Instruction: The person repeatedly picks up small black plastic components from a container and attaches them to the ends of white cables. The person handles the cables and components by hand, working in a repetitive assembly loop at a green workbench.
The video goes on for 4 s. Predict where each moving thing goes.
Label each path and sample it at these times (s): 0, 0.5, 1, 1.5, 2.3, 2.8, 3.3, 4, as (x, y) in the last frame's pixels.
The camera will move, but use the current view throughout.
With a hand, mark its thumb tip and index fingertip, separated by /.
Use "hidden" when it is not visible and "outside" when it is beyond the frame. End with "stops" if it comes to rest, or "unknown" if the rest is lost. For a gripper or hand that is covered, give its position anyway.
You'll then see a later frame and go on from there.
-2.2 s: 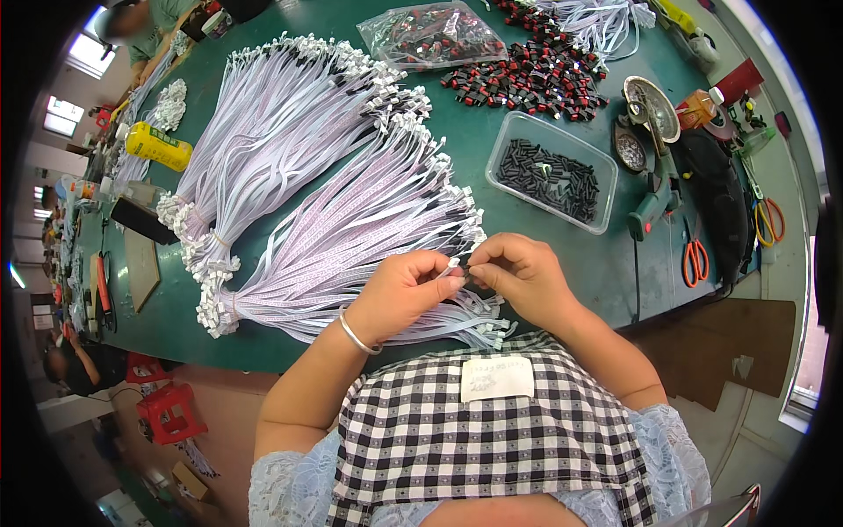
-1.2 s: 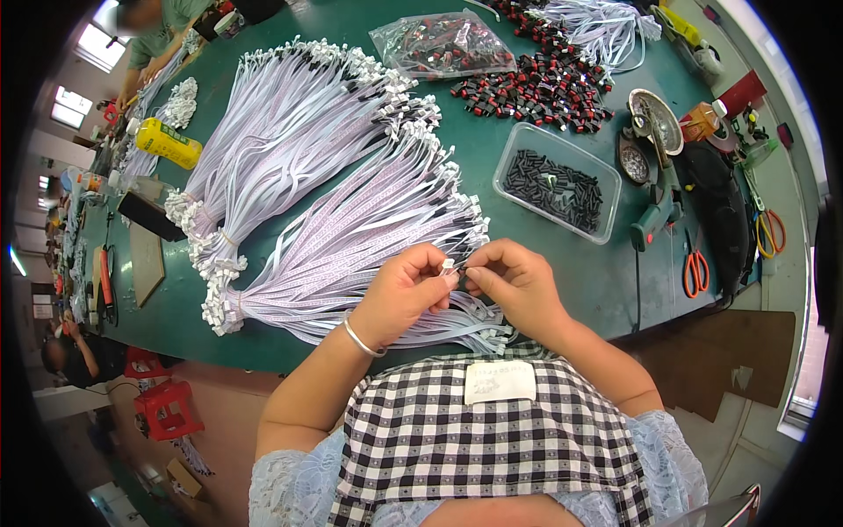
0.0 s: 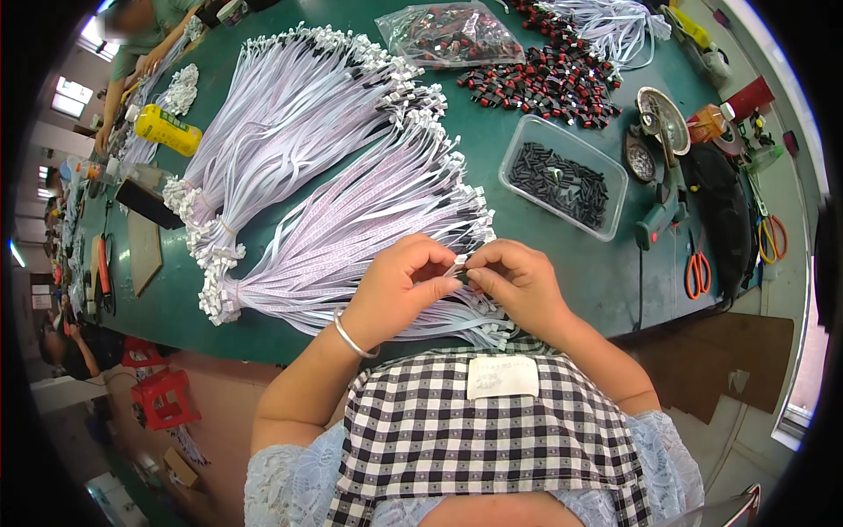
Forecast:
white cable with connector: (460, 261) (478, 262) (488, 275) hidden hidden hidden hidden hidden
left hand: (452, 283)/(454, 258) (447, 287)/(453, 238) (453, 268)/(466, 222) (455, 222)/(456, 211) (462, 299)/(482, 287) (468, 301)/(478, 293) (478, 295)/(482, 277) (472, 284)/(471, 276)
right hand: (472, 274)/(471, 270) (468, 280)/(469, 273) (476, 273)/(473, 260) (577, 189)/(575, 171) (579, 220)/(576, 213) (560, 278)/(557, 271) (511, 332)/(497, 326) (510, 297)/(505, 287)

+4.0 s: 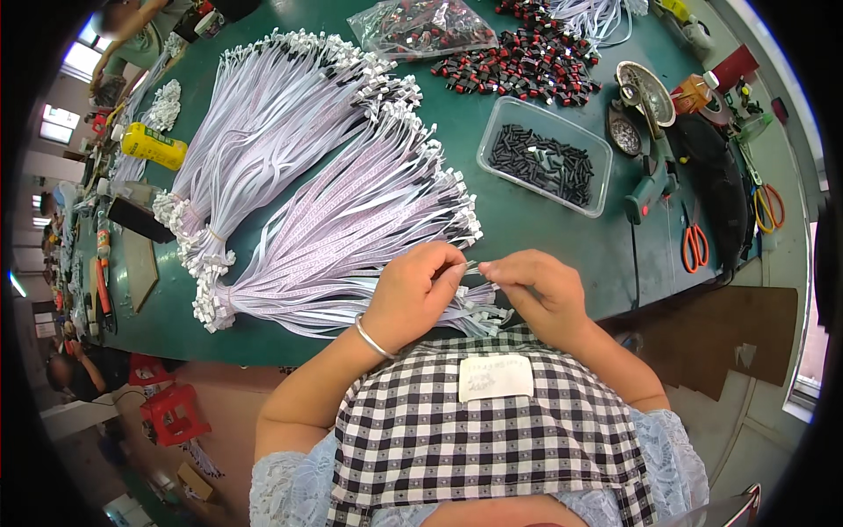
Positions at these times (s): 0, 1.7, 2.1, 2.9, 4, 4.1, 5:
white cable with connector: (470, 267) (468, 272) (469, 276) (454, 283) (443, 255) (444, 248) (469, 249)
left hand: (460, 272)/(458, 264) (457, 278)/(456, 274) (461, 281)/(460, 274) (439, 282)/(449, 260) (418, 273)/(423, 257) (431, 272)/(432, 253) (449, 255)/(447, 244)
right hand: (499, 283)/(491, 272) (484, 272)/(478, 264) (486, 276)/(480, 268) (472, 285)/(466, 278) (460, 249)/(451, 238) (459, 255)/(452, 244) (488, 250)/(484, 234)

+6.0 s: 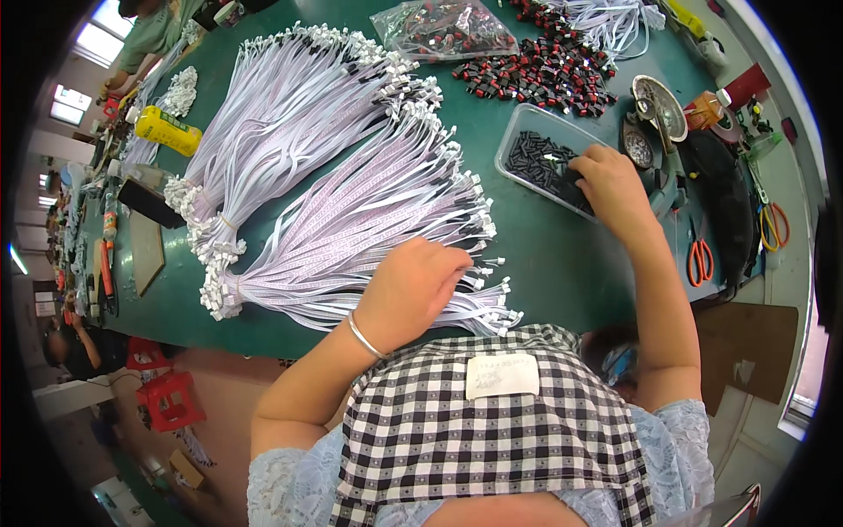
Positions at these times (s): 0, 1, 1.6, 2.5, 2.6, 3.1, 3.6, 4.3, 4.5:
white cable with connector: (482, 270) (477, 266) (476, 267) (470, 271) (470, 271) (471, 270) (458, 265) (456, 237) hidden
left hand: (458, 276)/(465, 266) (461, 271)/(460, 267) (460, 268)/(456, 266) (462, 272)/(456, 269) (462, 272)/(456, 269) (462, 276)/(459, 262) (441, 276)/(453, 245) (445, 240)/(444, 231) (447, 246)/(451, 241)
right hand: (581, 179)/(577, 167) (568, 180)/(562, 174) (582, 166)/(580, 158) (483, 259)/(480, 248) (480, 262)/(477, 250) (485, 262)/(475, 255) (482, 272)/(471, 265) (475, 240)/(463, 223) (561, 186)/(558, 174)

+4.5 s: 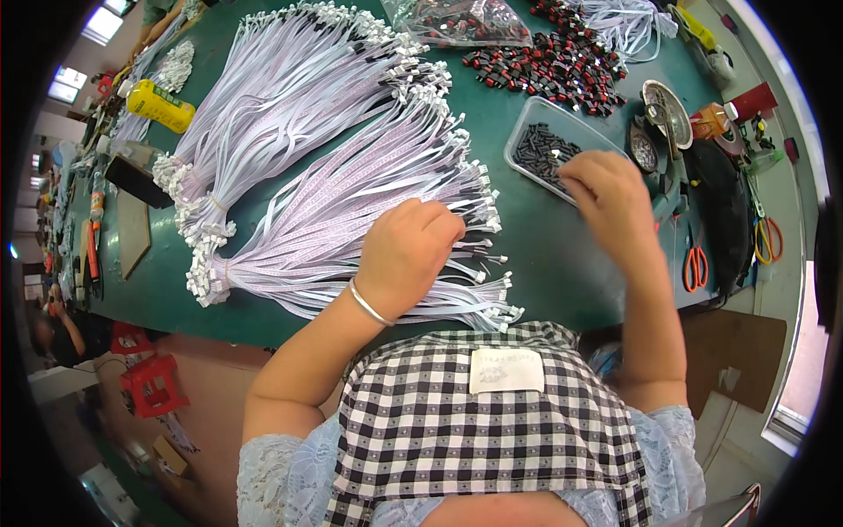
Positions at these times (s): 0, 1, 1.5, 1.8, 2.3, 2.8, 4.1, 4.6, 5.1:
white cable with connector: hidden hidden hidden hidden (480, 266) (473, 278) (443, 237) stops
left hand: (451, 237)/(455, 232) (429, 241)/(431, 238) (443, 266)/(452, 254) (451, 266)/(454, 261) (453, 269)/(456, 264) (453, 272)/(455, 269) (441, 254)/(446, 250) stops
right hand: (570, 184)/(568, 171) (594, 178)/(592, 170) (575, 173)/(572, 169) (581, 169)/(578, 165) (548, 269)/(554, 261) (509, 283)/(503, 272) (480, 249)/(477, 237) (476, 252)/(473, 241) (475, 252)/(472, 244)

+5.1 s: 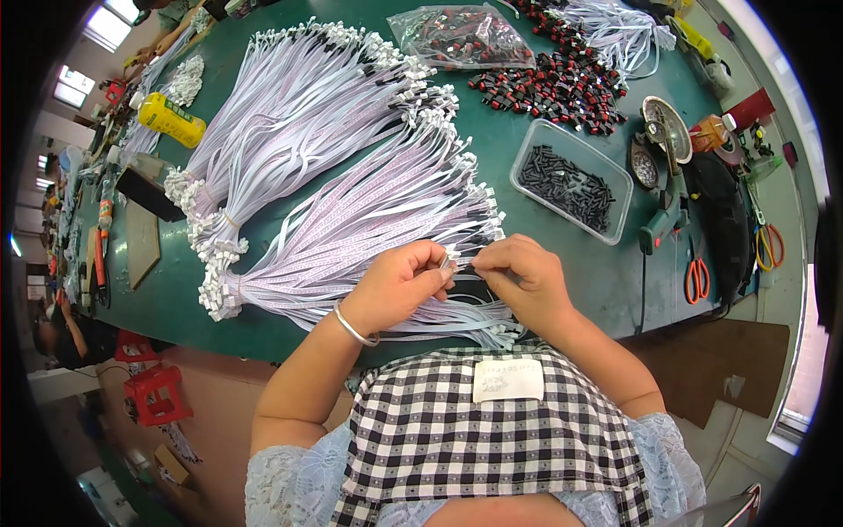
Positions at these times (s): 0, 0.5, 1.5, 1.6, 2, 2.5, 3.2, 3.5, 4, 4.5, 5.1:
white cable with connector: (452, 256) (463, 266) (466, 270) (472, 273) hidden hidden hidden hidden hidden hidden hidden
left hand: (448, 271)/(451, 273) (441, 284)/(451, 256) (439, 281)/(443, 270) (436, 276)/(440, 268) (444, 271)/(448, 262) (449, 272)/(450, 265) (450, 276)/(450, 267) (451, 273)/(454, 265) (450, 280)/(460, 259) (454, 282)/(467, 258) (453, 284)/(456, 271)
right hand: (482, 271)/(478, 264) (476, 271)/(473, 264) (476, 278)/(480, 264) (479, 282)/(481, 266) (513, 270)/(511, 245) (575, 193)/(573, 180) (581, 190)/(582, 183) (587, 187)/(588, 179) (552, 273)/(542, 262) (499, 272)/(496, 264) (482, 271)/(479, 265)

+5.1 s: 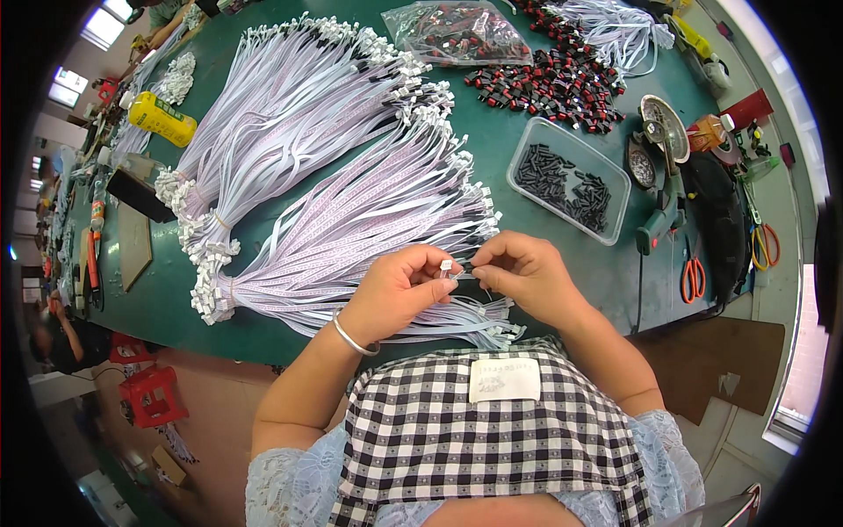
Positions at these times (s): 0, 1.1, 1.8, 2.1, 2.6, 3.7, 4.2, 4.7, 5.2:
white cable with connector: (447, 266) (450, 269) (450, 269) (449, 270) (462, 284) hidden hidden hidden hidden
left hand: (449, 286)/(452, 272) (449, 287)/(455, 276) (450, 287)/(456, 275) (451, 289)/(455, 276) (450, 300)/(450, 274) (419, 275)/(425, 274) (417, 277)/(425, 266) (406, 236)/(416, 225) (403, 200)/(411, 194)
right hand: (478, 272)/(475, 266) (480, 278)/(476, 268) (482, 278)/(476, 269) (480, 281)/(475, 272) (468, 287)/(467, 277) (548, 267)/(546, 256) (487, 350)/(472, 318) (474, 298)/(469, 280) (477, 297)/(477, 267)

